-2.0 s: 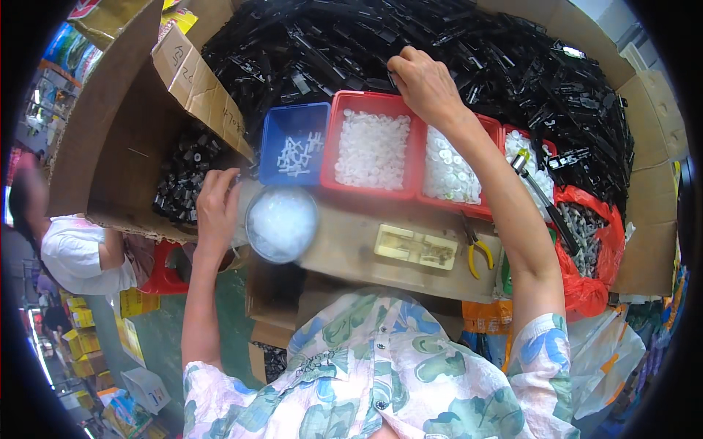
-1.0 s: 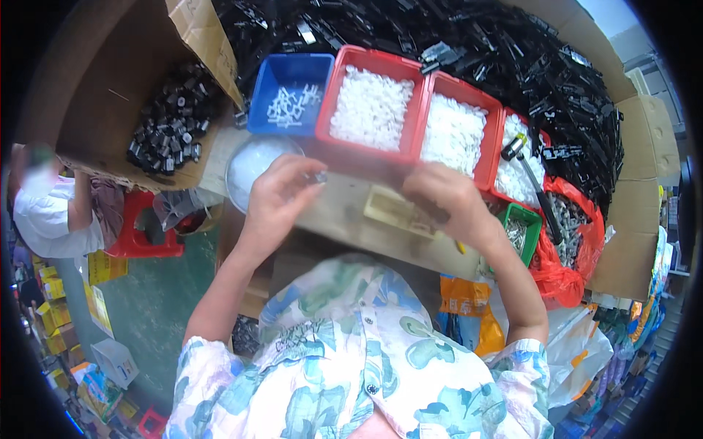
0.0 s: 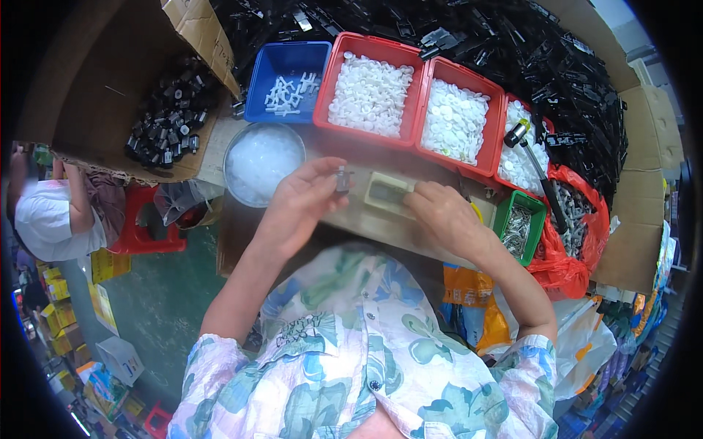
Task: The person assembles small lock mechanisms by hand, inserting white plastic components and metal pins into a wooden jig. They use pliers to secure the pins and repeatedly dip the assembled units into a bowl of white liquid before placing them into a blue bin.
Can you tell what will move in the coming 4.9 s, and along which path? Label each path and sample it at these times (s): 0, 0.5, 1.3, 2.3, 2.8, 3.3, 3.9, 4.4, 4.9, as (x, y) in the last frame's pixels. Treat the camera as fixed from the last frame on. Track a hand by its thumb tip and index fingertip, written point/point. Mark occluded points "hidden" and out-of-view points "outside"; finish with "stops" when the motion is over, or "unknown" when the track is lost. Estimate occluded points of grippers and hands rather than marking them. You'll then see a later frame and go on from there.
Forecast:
black plastic housing base: (393, 195) (393, 193) (414, 205) (421, 202) stops
small metal motor: (343, 181) (363, 181) hidden (387, 191) (387, 191) hidden hidden hidden hidden
small white plastic gear: hidden hidden hidden hidden (386, 117) (434, 202) (441, 214) (434, 213) (421, 216)
thin metal pin: hidden hidden hidden hidden hidden (445, 210) (448, 216) (436, 216) (423, 216)
left hand: (333, 178)/(341, 161) (361, 194)/(363, 170) (367, 202)/(387, 187) (369, 114)/(367, 106) (384, 120)/(380, 117) (423, 196)/(428, 191) (435, 214)/(437, 205) (427, 220)/(426, 206) (417, 226)/(424, 199)
right hand: (420, 214)/(418, 207) (412, 210)/(415, 203) (448, 211)/(447, 203) (513, 231)/(516, 227) (514, 228)/(516, 225) (456, 218)/(459, 210) (458, 223)/(460, 215) (440, 223)/(444, 215) (430, 217)/(433, 211)

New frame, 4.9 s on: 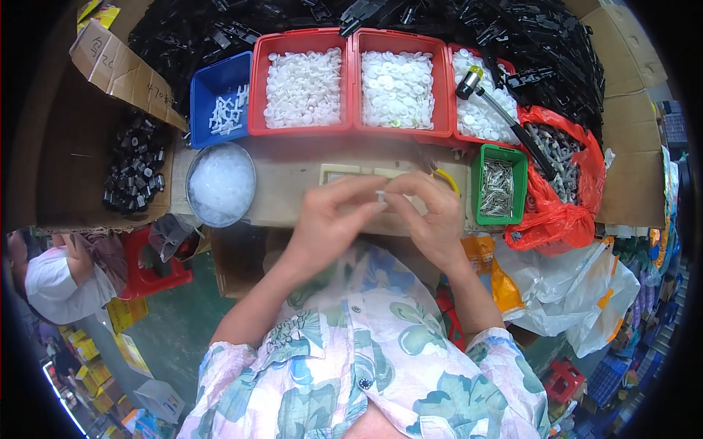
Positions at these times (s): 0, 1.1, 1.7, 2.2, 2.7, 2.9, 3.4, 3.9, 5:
small white plastic gear: (381, 196) (349, 181) (352, 177) (350, 180) hidden hidden hidden hidden hidden
thin metal pin: (383, 196) (354, 180) (359, 177) hidden hidden hidden hidden hidden hidden
small white plastic gear: hidden hidden hidden hidden hidden hidden hidden (409, 153) (399, 170)
thin metal pin: hidden hidden hidden hidden hidden hidden (497, 179) (412, 158) (400, 171)
left hand: (380, 208)/(381, 178) (351, 206)/(354, 188) (346, 198)/(353, 184) (344, 201)/(350, 188) (352, 195)/(354, 182) (369, 149)/(372, 139) (386, 109)/(389, 102) (399, 154)/(404, 146) (384, 177)/(393, 165)
right hand: (391, 196)/(391, 189) (381, 177)/(385, 172) (376, 184)/(378, 176) (363, 181)/(366, 175) (471, 175)/(474, 167) (498, 186)/(500, 180) (498, 185)/(500, 180) (419, 165)/(421, 155) (401, 172)/(400, 163)

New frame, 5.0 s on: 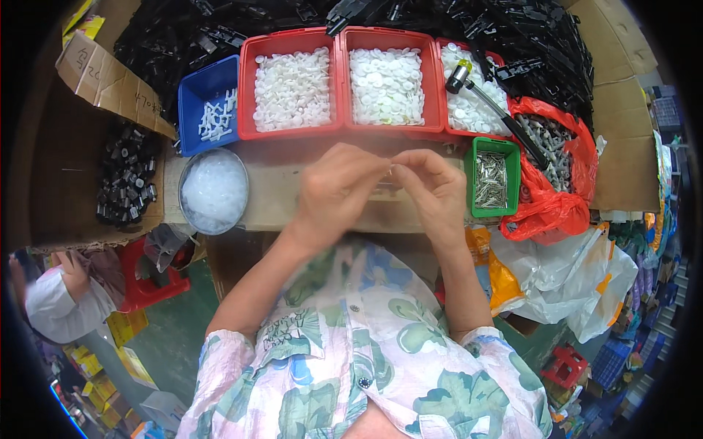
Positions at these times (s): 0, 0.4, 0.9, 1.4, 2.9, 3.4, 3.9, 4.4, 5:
small white plastic gear: (391, 168) (357, 181) (351, 180) (349, 180) hidden hidden hidden hidden hidden
thin metal pin: (392, 168) (363, 180) hidden hidden hidden hidden hidden hidden hidden
small white plastic gear: hidden hidden hidden hidden hidden (437, 142) (421, 149) (416, 163) (399, 171)
thin metal pin: hidden hidden hidden hidden (487, 173) (436, 151) (422, 153) (418, 165) (397, 177)
left hand: (376, 175)/(385, 162) (345, 196)/(350, 185) (340, 208)/(353, 192) (341, 211)/(357, 189) (451, 111)/(453, 107) (427, 143)/(428, 136) (414, 152)/(414, 143) (406, 156)/(406, 166) (397, 189)/(399, 154)
right hand: (394, 169)/(391, 160) (372, 181)/(373, 175) (365, 189)/(362, 180) (367, 190)/(364, 178) (490, 179)/(492, 174) (447, 163)/(448, 151) (432, 168)/(432, 156) (428, 172)/(433, 159) (406, 178)/(413, 170)

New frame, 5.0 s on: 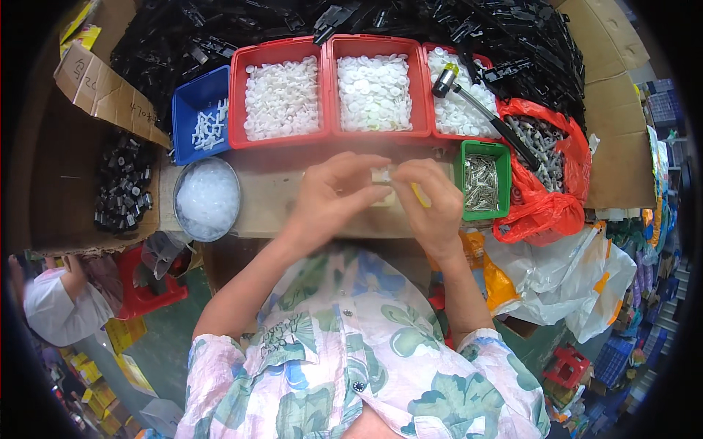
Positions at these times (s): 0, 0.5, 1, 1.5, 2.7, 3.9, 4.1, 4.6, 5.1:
small white plastic gear: (383, 176) (357, 184) (349, 187) stops
thin metal pin: (383, 182) (358, 187) hidden hidden hidden hidden hidden hidden hidden
white plastic lever: hidden hidden hidden hidden (209, 120) hidden hidden hidden (247, 211)
small grey plastic piece: hidden hidden hidden hidden hidden hidden hidden (427, 142) (375, 176)
left hand: (383, 194)/(385, 159) (345, 208)/(344, 178) (342, 218)/(348, 196) (334, 215)/(344, 195) (219, 122)/(212, 118) (222, 182)/(218, 178) (227, 184)/(221, 182) (217, 211)/(214, 206) (238, 222)/(235, 213)
right hand: (392, 183)/(398, 175) (369, 189)/(369, 181) (361, 191)/(360, 185) (402, 185)/(403, 168) (545, 156)/(546, 149) (539, 139)/(538, 124) (542, 144)/(541, 130) (449, 152)/(445, 134) (394, 185)/(390, 168)

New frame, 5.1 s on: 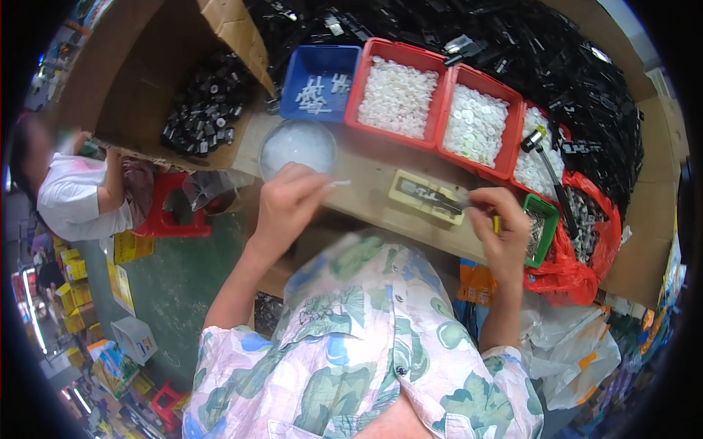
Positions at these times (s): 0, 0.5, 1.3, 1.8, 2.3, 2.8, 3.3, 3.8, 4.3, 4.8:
white plastic lever: (339, 183) (423, 203) (433, 208) (439, 206) (436, 199) (438, 204) (442, 203) (448, 202) stops
small grey plastic piece: (464, 198) (451, 219) (453, 218) (460, 216) (453, 207) stops
long black plastic shell: hidden hidden hidden hidden hidden hidden hidden (553, 149) (485, 156) (486, 156)
left hand: (326, 190)/(327, 181) (406, 202)/(411, 194) (414, 208)/(429, 190) (420, 210)/(429, 191) (424, 202)/(431, 188) (427, 202)/(432, 194) (428, 201)/(432, 194) (437, 196)/(447, 179) stops
right hand: (472, 210)/(474, 195) (453, 219)/(450, 211) (459, 211)/(453, 208) (462, 210)/(458, 209) (458, 203)/(457, 205) (458, 209)/(462, 203) (562, 164)/(562, 155) (556, 164)/(558, 155) (522, 148)/(526, 143) (577, 161)/(585, 155)

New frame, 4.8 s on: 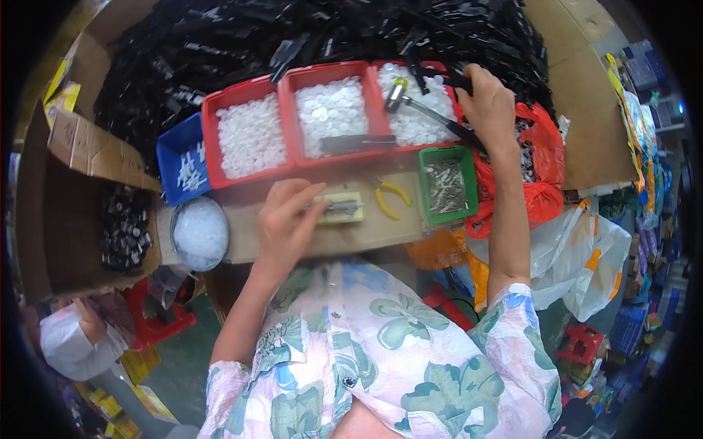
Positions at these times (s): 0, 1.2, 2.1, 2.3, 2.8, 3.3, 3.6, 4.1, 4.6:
black plastic housing cover: (453, 78) (391, 198) (314, 210) (309, 211) (326, 211) (331, 210) stops
small yellow-faced mallet: (445, 121) (445, 121) (445, 121) (445, 121) (445, 121) (443, 115) (417, 174) (395, 219) (416, 212)
left hand: (321, 207)/(320, 185) (397, 212)/(397, 171) (284, 230)/(276, 207) (286, 229)/(278, 205) (307, 232)/(305, 211) (318, 230)/(324, 209) stops
right hand: (460, 88)/(466, 77) (393, 218)/(409, 202) (333, 216)/(328, 198) (329, 219)/(324, 200) (404, 155)/(407, 133) (434, 112)/(437, 104) (411, 181)/(411, 167) (400, 218)/(379, 191) (404, 216)/(381, 187)

